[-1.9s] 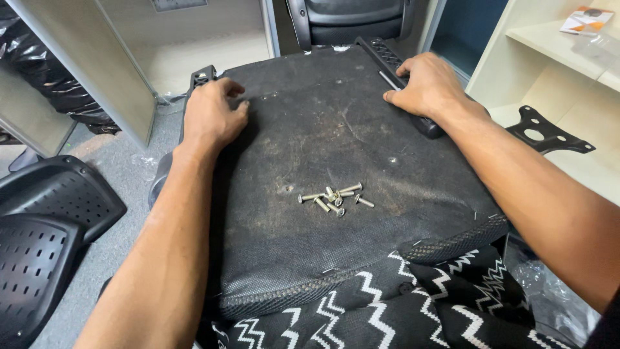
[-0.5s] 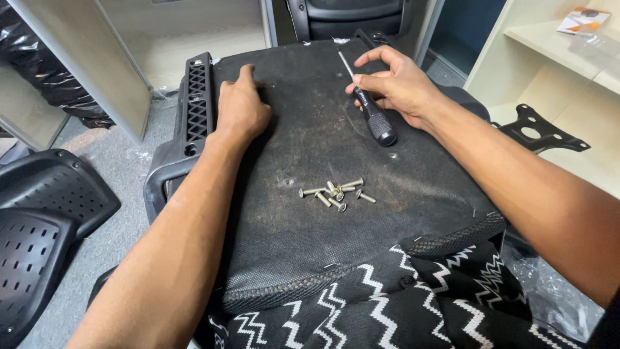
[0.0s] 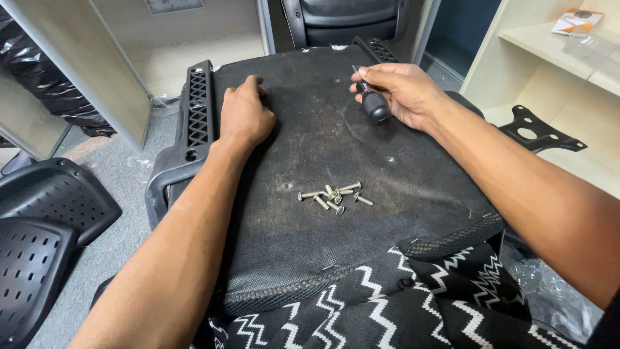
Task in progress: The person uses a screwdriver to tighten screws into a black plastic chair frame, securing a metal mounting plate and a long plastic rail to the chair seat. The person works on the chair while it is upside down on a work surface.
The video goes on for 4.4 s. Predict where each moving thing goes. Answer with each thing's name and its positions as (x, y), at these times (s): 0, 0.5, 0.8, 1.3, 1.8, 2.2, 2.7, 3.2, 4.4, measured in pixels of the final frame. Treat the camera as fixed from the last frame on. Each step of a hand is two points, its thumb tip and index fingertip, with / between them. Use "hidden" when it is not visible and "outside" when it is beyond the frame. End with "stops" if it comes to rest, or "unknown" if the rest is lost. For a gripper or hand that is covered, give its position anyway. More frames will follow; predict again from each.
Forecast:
black-handled screwdriver: (371, 99) (371, 100) (371, 101) (371, 103) (370, 103) (366, 103) (364, 94) (355, 74) (301, 64)
silver screw: (350, 187) (350, 187) (350, 185) (347, 172) (347, 181) (339, 151) (309, 121) hidden (274, 161)
left hand: (261, 108)/(260, 80) (337, 141)/(341, 140) (355, 183)/(349, 177) (350, 166)/(354, 163) (353, 181)/(346, 172) (341, 141)/(347, 141) (307, 104)/(308, 105) (281, 89)/(286, 85) (188, 110)/(171, 89)
right hand: (363, 71)/(356, 76) (367, 70)/(360, 73) (368, 72)/(360, 74) (366, 74)/(359, 76) (365, 74)/(358, 76) (363, 75)/(353, 79) (358, 84)/(338, 76) (348, 91)/(327, 80) (281, 62)/(280, 69)

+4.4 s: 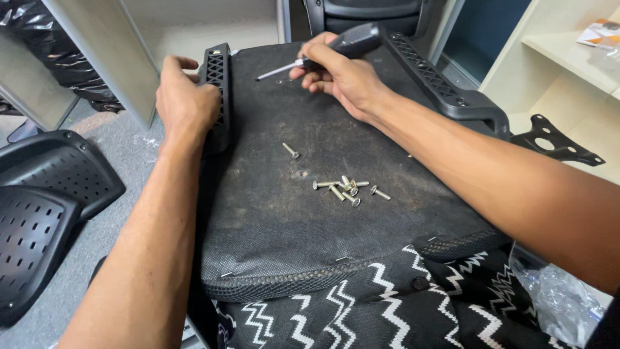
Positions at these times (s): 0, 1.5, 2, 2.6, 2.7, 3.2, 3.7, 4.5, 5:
black-handled screwdriver: (327, 53) (243, 27) (208, 21) (206, 11) (209, 14) (196, 9) (193, 11) (205, 12) (211, 12)
black plastic armrest with lattice rail: (217, 97) (209, 94) (211, 107) (212, 111) (213, 110) (213, 108) (212, 109) (214, 109) (217, 108)
left hand: (206, 93)/(190, 70) (235, 110)/(202, 112) (213, 94)/(199, 86) (213, 76)/(216, 69) (212, 75)/(217, 71) (208, 71)/(213, 68) (205, 68)/(209, 64) (214, 70)/(217, 69) (216, 71)/(219, 70)
right hand: (308, 49)/(305, 57) (220, 39)/(230, 47) (195, 33)/(207, 41) (184, 36)/(203, 39) (174, 18)/(210, 20) outside outside outside outside

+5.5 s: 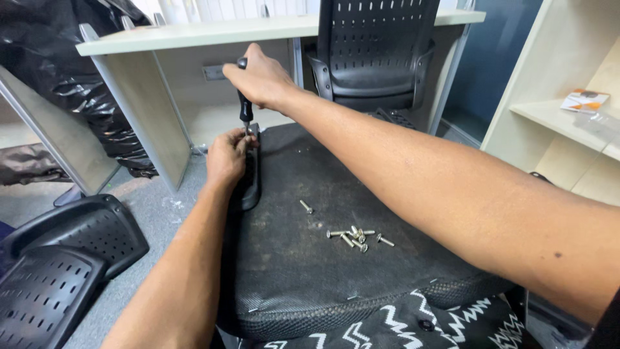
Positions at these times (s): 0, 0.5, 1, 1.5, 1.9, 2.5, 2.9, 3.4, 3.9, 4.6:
black-handled screwdriver: (245, 102) (243, 102) (243, 104) (243, 106) (243, 107) (243, 106) (245, 107) (245, 104) (243, 107) (261, 114)
right hand: (228, 69)/(250, 69) (231, 71)/(247, 72) (232, 75)/(252, 85) (232, 76)/(250, 93) (231, 74)/(250, 94) (232, 74)/(248, 91) (234, 75)/(250, 91) (234, 73)/(249, 91) (223, 77)/(237, 99) (248, 117)/(259, 107)

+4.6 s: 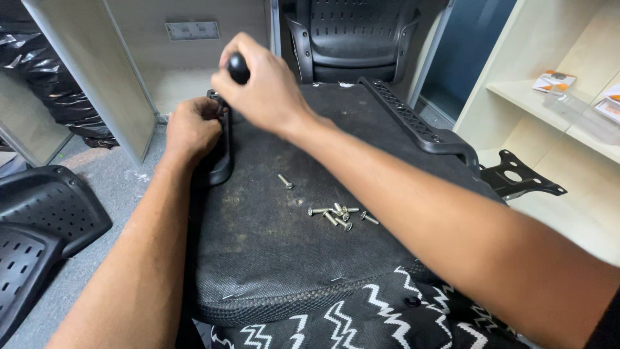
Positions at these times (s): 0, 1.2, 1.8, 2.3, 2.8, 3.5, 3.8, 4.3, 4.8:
black-handled screwdriver: (233, 76) (237, 149) (243, 149) (252, 146) (255, 150) (249, 149) (249, 149) (250, 127) (256, 101)
black plastic armrest with lattice rail: (223, 141) (215, 113) (218, 119) hidden hidden (216, 132) (217, 117) (216, 135) (214, 132)
left hand: (216, 118)/(218, 106) (229, 142)/(224, 126) (223, 140)/(224, 125) (220, 140)/(215, 134) unknown
right hand: (218, 78)/(230, 67) (233, 163)/(219, 143) (239, 162)/(227, 142) (245, 157)/(255, 154) (254, 161)/(254, 151) (244, 162)/(237, 138) (244, 161)/(241, 133) (245, 137)/(248, 116) (252, 105)/(257, 90)

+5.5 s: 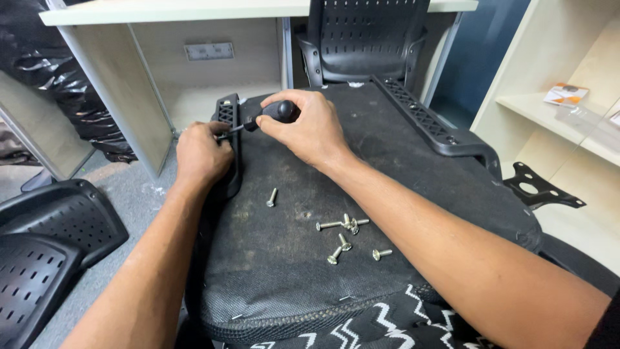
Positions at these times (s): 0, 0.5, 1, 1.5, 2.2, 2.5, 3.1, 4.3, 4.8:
black-handled screwdriver: (263, 117) (256, 105) (248, 96) (231, 92) (231, 88) (236, 86) (234, 85) (229, 79) (231, 78)
black plastic armrest with lattice rail: (232, 145) (234, 146) (236, 151) (234, 157) stops
left hand: (222, 143)/(226, 128) (229, 139)/(228, 125) (235, 133)/(232, 126) (228, 139)/(228, 131) (229, 134)/(230, 128) (227, 130)/(233, 123) (224, 128)/(230, 127) (209, 146)/(222, 128) (213, 145)/(215, 130)
right hand: (260, 120)/(265, 109) (250, 107)/(263, 98) (236, 96)/(252, 83) (221, 79)/(234, 61) (224, 74)/(240, 60) (224, 67)/(245, 57) (223, 66)/(240, 57) (226, 61)/(235, 42) (226, 60)/(235, 41)

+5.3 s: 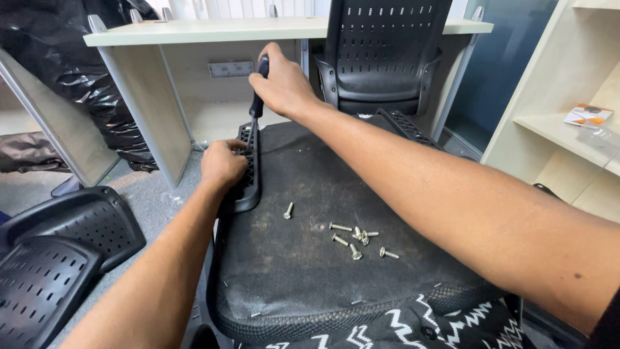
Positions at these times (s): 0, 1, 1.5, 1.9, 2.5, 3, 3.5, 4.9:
black-handled screwdriver: (259, 95) (254, 96) (253, 89) (251, 85) (246, 88) (241, 87) stops
left hand: (239, 159)/(246, 145) (245, 161)/(245, 149) (243, 155)/(245, 139) (236, 149)/(243, 139) (244, 138)/(243, 131) stops
right hand: (254, 77)/(265, 63) (241, 85)/(255, 71) (244, 84)/(255, 63) (242, 71)/(254, 58) (231, 64)/(250, 67) (226, 65)/(247, 62) (234, 65)/(248, 69) (233, 64)/(243, 57)

